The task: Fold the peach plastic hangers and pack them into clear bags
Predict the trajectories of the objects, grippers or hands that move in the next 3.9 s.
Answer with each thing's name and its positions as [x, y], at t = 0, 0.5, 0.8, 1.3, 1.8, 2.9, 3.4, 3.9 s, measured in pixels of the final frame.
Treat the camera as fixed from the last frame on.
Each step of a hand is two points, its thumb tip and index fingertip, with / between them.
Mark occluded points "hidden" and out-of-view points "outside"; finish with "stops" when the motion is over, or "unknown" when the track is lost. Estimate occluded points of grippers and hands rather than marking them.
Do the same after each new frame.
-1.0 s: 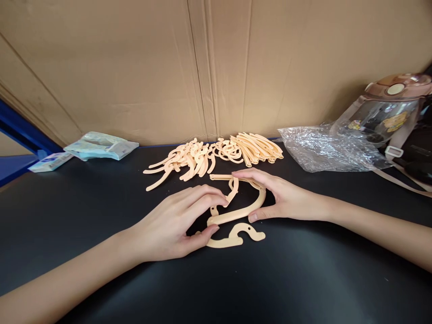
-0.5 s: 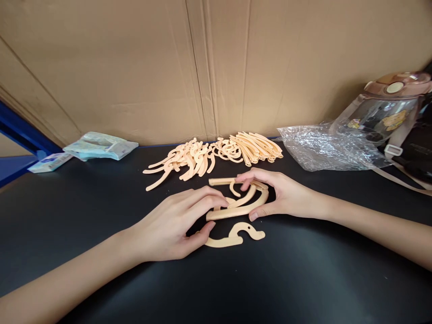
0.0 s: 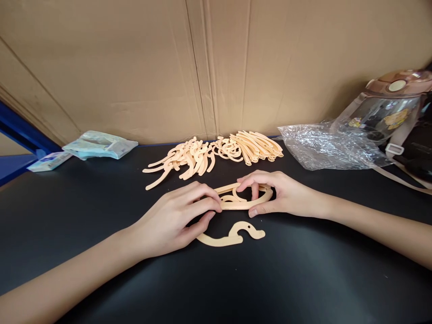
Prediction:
peach folding hanger: [242, 198] [241, 194] [242, 194] [243, 202] [238, 210] [208, 199] stops
peach notched hanger end piece: [234, 235] [234, 235] [237, 235] [246, 254] [246, 259] [246, 259] [246, 259] [255, 258]
left hand: [211, 211]/[222, 214] [213, 218]/[220, 221] [222, 244]/[226, 245] [227, 240]/[235, 225] [220, 219]/[227, 201] [214, 210]/[217, 190] [214, 208]/[215, 190] [212, 209]/[220, 193]
right hand: [250, 217]/[238, 194] [250, 183]/[245, 179] [252, 174]/[250, 177] [250, 182]/[247, 184] [251, 187]/[245, 187] [251, 199]/[241, 200] [258, 279]/[256, 242] [258, 236]/[255, 245]

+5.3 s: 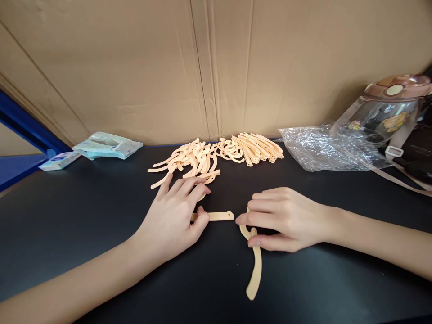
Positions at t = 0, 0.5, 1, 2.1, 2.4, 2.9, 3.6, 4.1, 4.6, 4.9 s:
peach folding hanger: [203, 197] [196, 188] [192, 189] [189, 196] [188, 197] [189, 197] [191, 198] [193, 198] [194, 199] [197, 198]
peach notched hanger end piece: [255, 250] [258, 215] [253, 209] [244, 209] [244, 214] [241, 223] [244, 227] [245, 232] [252, 228] [259, 225]
left hand: [199, 206]/[207, 199] [222, 222]/[230, 207] [218, 219]/[226, 218] [220, 225]/[232, 209] [220, 225]/[231, 217] [222, 226]/[230, 215] [222, 228]/[228, 218] [229, 232]/[232, 221] [228, 231]/[228, 225] [227, 233]/[223, 230]
right hand: [248, 244]/[244, 229] [258, 218]/[249, 220] [259, 215]/[244, 214] [249, 212]/[240, 207] [249, 226]/[240, 218] [251, 233]/[234, 218] [253, 236]/[233, 221] [251, 242]/[234, 225] [249, 237]/[243, 227] [246, 246]/[252, 223]

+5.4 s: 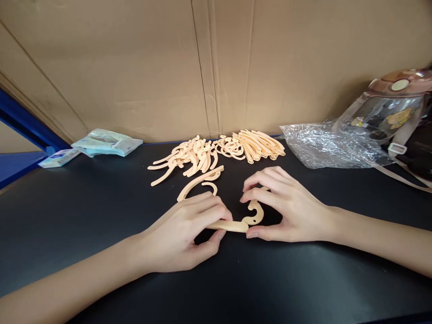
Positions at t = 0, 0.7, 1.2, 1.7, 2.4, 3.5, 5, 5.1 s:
peach folding hanger: [201, 193] [212, 207] [211, 211] [215, 213] [215, 216] [226, 213] [227, 214] [206, 206]
peach notched hanger end piece: [257, 211] [263, 215] [265, 219] [244, 219] [236, 235] [234, 214] [228, 201] [208, 193]
left hand: [220, 228]/[231, 232] [218, 202]/[224, 181] [217, 199]/[216, 181] [210, 197]/[219, 186] [194, 191]/[217, 183] [211, 201]/[224, 196] [210, 231]/[224, 199] [193, 220]/[208, 195]
right hand: [245, 234]/[245, 203] [247, 207]/[251, 203] [248, 202]/[254, 201] [248, 246]/[247, 228] [259, 259]/[238, 247] [254, 204]/[241, 201] [252, 180]/[245, 178] [252, 181]/[245, 179]

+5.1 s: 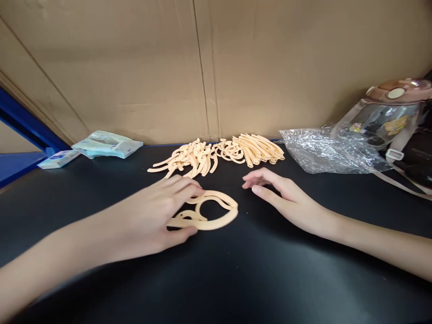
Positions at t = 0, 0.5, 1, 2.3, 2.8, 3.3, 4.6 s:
peach folding hanger: [206, 211] [176, 201] [175, 198] [170, 195] stops
peach notched hanger end piece: [208, 198] [177, 190] [176, 188] [171, 186] stops
peach notched hanger end piece: [171, 171] [171, 171] [171, 171] [169, 168] [192, 147] [237, 209] [241, 210]
left hand: [193, 225]/[207, 199] [164, 212]/[176, 190] [163, 207]/[176, 184] [169, 179]/[169, 179] [182, 172]/[190, 160] [221, 238]/[236, 222] [173, 164]/[172, 167]
right hand: [252, 186]/[245, 183] [251, 195]/[244, 192] [250, 197]/[243, 195] [250, 197]/[244, 199] [250, 193]/[244, 176] [246, 201]/[246, 206] [258, 180]/[252, 170]

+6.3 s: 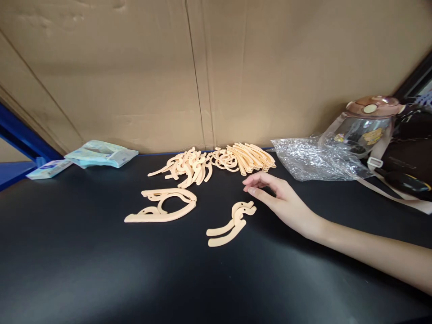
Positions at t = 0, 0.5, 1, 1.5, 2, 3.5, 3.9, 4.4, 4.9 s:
peach notched hanger end piece: [235, 219] [235, 219] [235, 219] [234, 199] [229, 192] stops
peach notched hanger end piece: [238, 226] [238, 226] [239, 225] [236, 203] [230, 195] [230, 199] stops
peach curved hanger arm: hidden hidden [263, 156] [262, 154] [252, 142] [250, 215] stops
peach curved hanger arm: hidden hidden [266, 154] [266, 152] [261, 141] [250, 210] stops
right hand: [249, 187]/[246, 187] [256, 174]/[252, 177] [264, 151]/[270, 152] [262, 152]/[264, 149] [279, 152]/[273, 145] [268, 217]/[255, 212] [266, 219]/[254, 212] [264, 220]/[251, 208] [238, 175]/[239, 172]

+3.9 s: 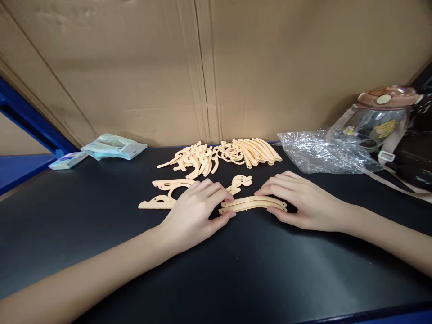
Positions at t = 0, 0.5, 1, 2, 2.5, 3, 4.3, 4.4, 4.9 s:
peach curved hanger arm: [254, 205] [253, 204] [253, 203] [252, 204] [252, 204] [252, 204] [252, 259] [245, 263] [251, 220]
peach hanger hook: hidden hidden [239, 155] [235, 159] [241, 175] [256, 175] stops
left hand: [234, 211]/[231, 206] [234, 211]/[231, 207] [234, 212]/[230, 204] [219, 188]/[217, 165] [227, 195]/[224, 194] [236, 210]/[239, 199] [245, 232]/[227, 223] [257, 273]/[221, 234] [244, 231]/[229, 227]
right hand: [270, 208]/[258, 201] [268, 208]/[256, 197] [243, 166]/[244, 164] [243, 155]/[245, 164] [254, 168]/[257, 186] [254, 173]/[251, 181] [250, 173]/[245, 166] stops

